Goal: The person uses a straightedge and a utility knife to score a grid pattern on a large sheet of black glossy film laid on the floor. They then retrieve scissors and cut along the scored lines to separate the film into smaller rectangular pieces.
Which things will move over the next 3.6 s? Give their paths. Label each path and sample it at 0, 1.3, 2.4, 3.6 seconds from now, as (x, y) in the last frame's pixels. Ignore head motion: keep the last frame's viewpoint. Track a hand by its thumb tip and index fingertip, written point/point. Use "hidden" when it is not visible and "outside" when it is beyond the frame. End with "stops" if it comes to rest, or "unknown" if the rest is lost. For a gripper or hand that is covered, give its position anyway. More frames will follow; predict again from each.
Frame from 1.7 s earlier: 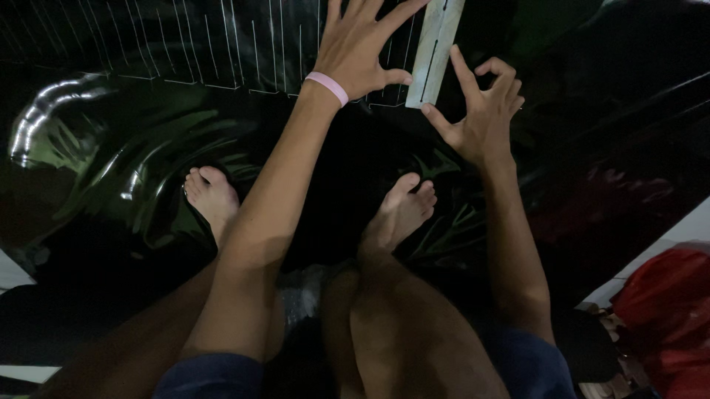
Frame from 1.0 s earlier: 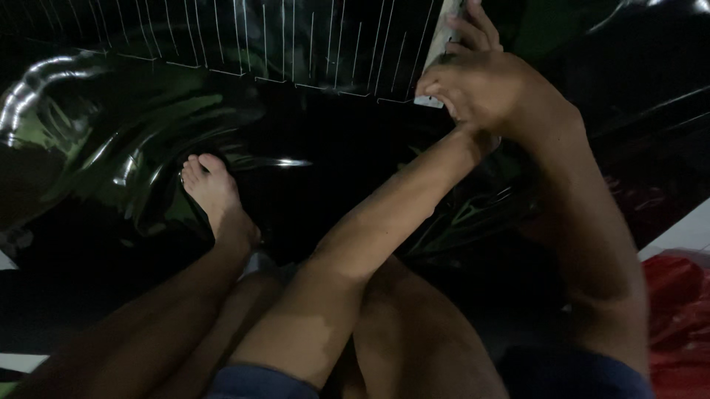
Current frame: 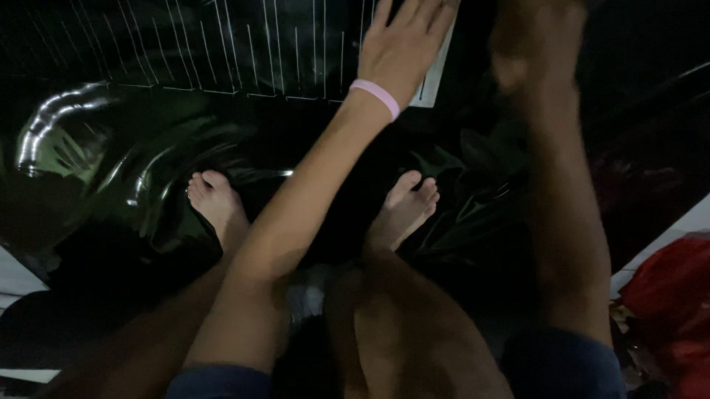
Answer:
pale slotted straightedge template: (437, 61) (435, 53) (469, 56) (462, 46)
left hand: (410, 60)/outside (417, 93)/outside (449, 94)/(461, 1) (490, 128)/(510, 102)
right hand: (502, 27)/(491, 3) (482, 107)/(477, 108) (457, 114)/(489, 66) (465, 111)/(451, 103)

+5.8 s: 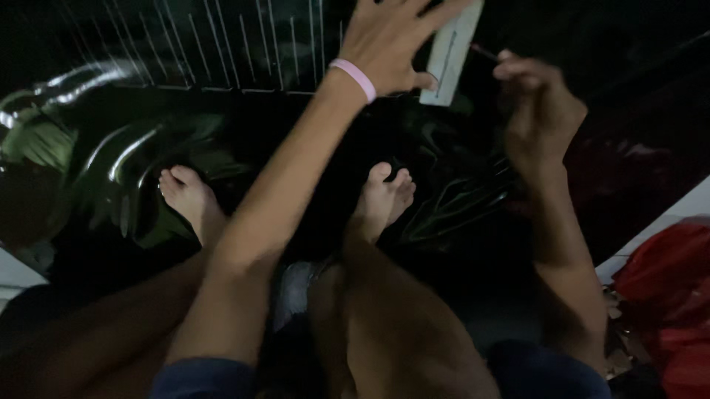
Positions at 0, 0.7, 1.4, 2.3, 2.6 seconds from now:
pale slotted straightedge template: (453, 47) (475, 49) (475, 51) (467, 54) (465, 54)
thin pen-like scoring tool: (490, 55) (518, 64) (522, 65) hidden hidden
left hand: (437, 85)/outside (458, 82)/(479, 2) (461, 81)/(480, 4) unknown
right hand: (517, 78)/(506, 67) (552, 79)/(537, 68) (555, 79)/(539, 67) (607, 50)/(590, 29) (516, 66)/(513, 63)

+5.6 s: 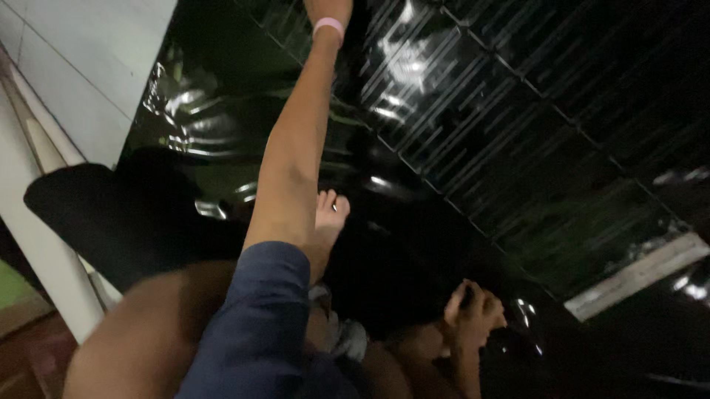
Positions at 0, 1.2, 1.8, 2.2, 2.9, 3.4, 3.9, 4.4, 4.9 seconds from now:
right hand: (463, 290)/(472, 283) (465, 290)/(471, 285) (546, 223)/(570, 209) (625, 201)/(669, 188) outside outside (469, 297)/(483, 296) (486, 301)/(500, 301) (478, 305)/(491, 302)

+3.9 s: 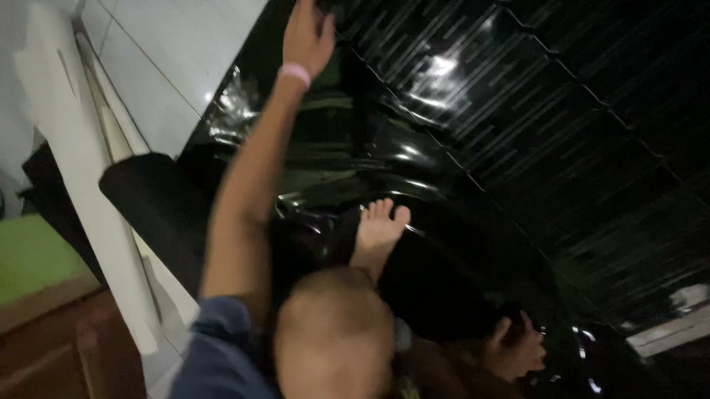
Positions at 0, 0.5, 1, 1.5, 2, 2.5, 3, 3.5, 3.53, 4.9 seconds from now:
left hand: (340, 11)/outside (361, 70)/(366, 46) (394, 119)/(414, 99) (393, 122)/(412, 99) (461, 200)/(491, 195) (451, 210)/(476, 207) (445, 204)/(444, 203) (438, 190)/(440, 184) (427, 180)/(429, 174) (377, 114)/(412, 96)
right hand: (505, 316)/(518, 317) (521, 323)/(536, 324) (513, 325)/(526, 324) (516, 320)/(525, 321) (499, 287)/(511, 281) (520, 272)/(550, 263) (528, 285)/(555, 275) (573, 296)/(611, 299) (573, 297)/(612, 299) (595, 313)/(631, 319)

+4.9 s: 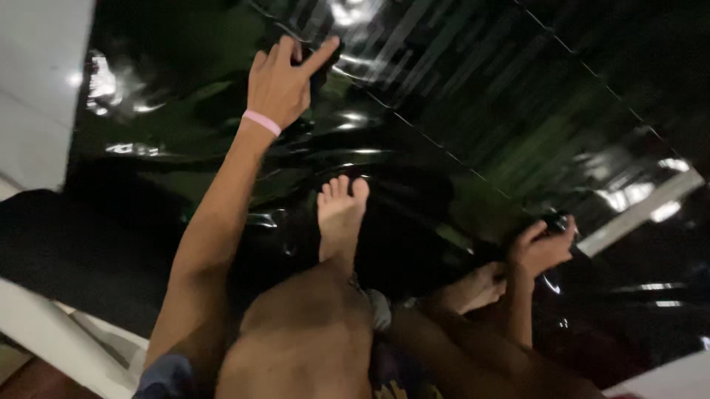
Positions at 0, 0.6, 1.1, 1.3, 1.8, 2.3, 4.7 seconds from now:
pale slotted straightedge template: (641, 212) (641, 212) (641, 212) (641, 212) (641, 212) (658, 290) hidden
left hand: (294, 72)/(331, 42) (369, 142)/(408, 119) (391, 165)/(415, 150) (396, 186)/(407, 182) (391, 188)/(396, 187) (391, 180)/(396, 178) (603, 12)/outside
right hand: (545, 220)/(574, 217) (523, 220)/(548, 215) (440, 198)/(459, 177) (481, 214)/(508, 200) (524, 234)/(552, 231) (587, 285)/(584, 278) outside

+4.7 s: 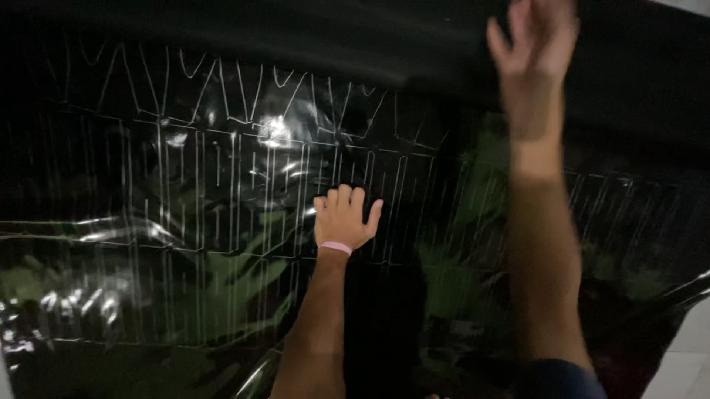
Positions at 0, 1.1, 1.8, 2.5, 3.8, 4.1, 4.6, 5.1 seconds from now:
left hand: (377, 203)/(357, 198) (371, 218)/(356, 221) (429, 379)/(424, 374) (422, 378)/(420, 365) outside unknown

